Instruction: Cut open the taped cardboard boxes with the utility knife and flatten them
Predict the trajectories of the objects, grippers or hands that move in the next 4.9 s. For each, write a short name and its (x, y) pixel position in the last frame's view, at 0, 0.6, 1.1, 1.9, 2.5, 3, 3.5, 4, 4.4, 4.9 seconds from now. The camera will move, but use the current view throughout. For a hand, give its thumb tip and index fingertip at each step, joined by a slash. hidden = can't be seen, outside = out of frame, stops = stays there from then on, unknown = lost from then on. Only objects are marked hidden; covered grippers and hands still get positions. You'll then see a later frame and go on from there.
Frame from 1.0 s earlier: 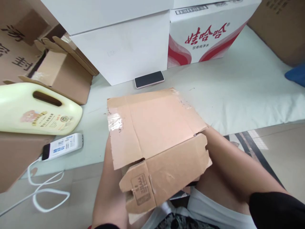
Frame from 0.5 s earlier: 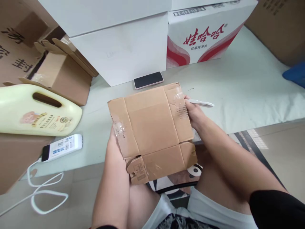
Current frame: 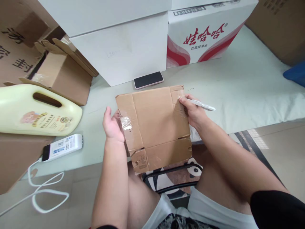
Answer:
flattened brown cardboard box: (155, 127) (137, 102) (142, 103) (247, 86) (250, 24) stops
white utility knife: (200, 104) (202, 103) (199, 107) outside (247, 104) (200, 82) (7, 75) (35, 49) (95, 82) (215, 205)
small taped brown cardboard box: (64, 78) (64, 78) (64, 78) (64, 78) (64, 78) (64, 78) (71, 87) (73, 77) (108, 102) (131, 127)
left hand: (110, 101)/(125, 105) (104, 111)/(105, 109) (110, 109)/(107, 106) (111, 111)/(115, 111) (116, 110)/(121, 113) (92, 118)/(100, 119) (71, 125)/(76, 128) (69, 127)/(73, 132) (52, 132)/(61, 138) unknown
right hand: (178, 99)/(182, 101) (180, 96)/(179, 100) (173, 106)/(180, 109) (264, 110)/(279, 118) unknown

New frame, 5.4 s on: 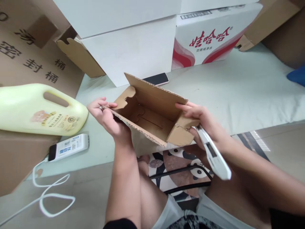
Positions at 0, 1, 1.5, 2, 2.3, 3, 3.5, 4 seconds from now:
white utility knife: (212, 151) (195, 133) (198, 133) (205, 137) (206, 137) (210, 151) (192, 119) (216, 108)
small taped brown cardboard box: (150, 114) (148, 111) (150, 117) (149, 117) (149, 117) (150, 118) (139, 110) (161, 101)
right hand: (187, 131)/(185, 121) (181, 118)/(185, 103) (181, 111)/(180, 108) (178, 118)/(173, 122) (181, 118)/(174, 119) (179, 124)/(172, 125) (174, 116)/(169, 111) (196, 115)/(178, 100)

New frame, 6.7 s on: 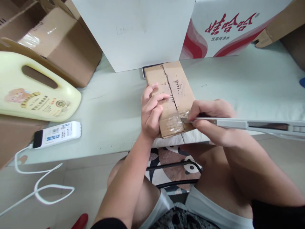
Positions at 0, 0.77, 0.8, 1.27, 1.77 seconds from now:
white utility knife: (248, 125) (266, 120) (268, 122) (261, 132) outside
small taped brown cardboard box: (171, 99) (179, 95) (179, 95) (179, 88) (172, 119)
left hand: (159, 105)/(168, 100) (179, 138)/(173, 102) (182, 143)/(175, 105) (154, 106)/(154, 102) (130, 92)/(126, 109)
right hand: (195, 123)/(195, 125) (218, 109)/(217, 112) (219, 109)/(218, 111) (211, 134)/(207, 134) outside/(271, 89)

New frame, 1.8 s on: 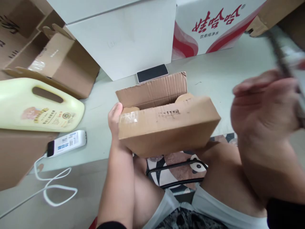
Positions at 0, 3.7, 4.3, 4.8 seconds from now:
white utility knife: (288, 70) (210, 102) (181, 129) (184, 139)
small taped brown cardboard box: (164, 121) (153, 105) (153, 97) (153, 99)
left hand: (122, 100)/(121, 115) (107, 99)/(123, 96) (111, 103)/(127, 97) (108, 107)/(123, 102)
right hand: (266, 79)/(248, 85) (196, 95)/(208, 90) (168, 127)/(179, 118) (168, 135)/(178, 130)

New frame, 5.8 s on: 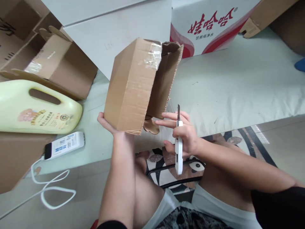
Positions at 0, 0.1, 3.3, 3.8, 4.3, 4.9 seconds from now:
white utility knife: (179, 143) (175, 140) hidden hidden outside (64, 77)
small taped brown cardboard box: (141, 88) (146, 89) hidden hidden (241, 27) (241, 27)
left hand: (101, 111)/(115, 108) (105, 110)/(118, 107) (100, 108)/(115, 104) (116, 103)/(127, 104) (107, 108)/(117, 111) (64, 125)/(68, 129)
right hand: (164, 141)/(172, 139) (161, 138)/(168, 135) unknown

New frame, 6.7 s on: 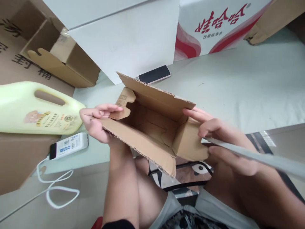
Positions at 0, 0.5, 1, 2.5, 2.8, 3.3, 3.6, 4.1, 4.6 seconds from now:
white utility knife: (257, 158) (244, 149) hidden (247, 135) (236, 137) (228, 154) (228, 158) (232, 170) (224, 167)
small taped brown cardboard box: (152, 124) (148, 123) (150, 122) (168, 116) stops
left hand: (98, 115)/(103, 118) (87, 120)/(106, 125) (112, 110)/(101, 102) unknown
right hand: (203, 145)/(197, 141) (197, 122)/(195, 104) unknown

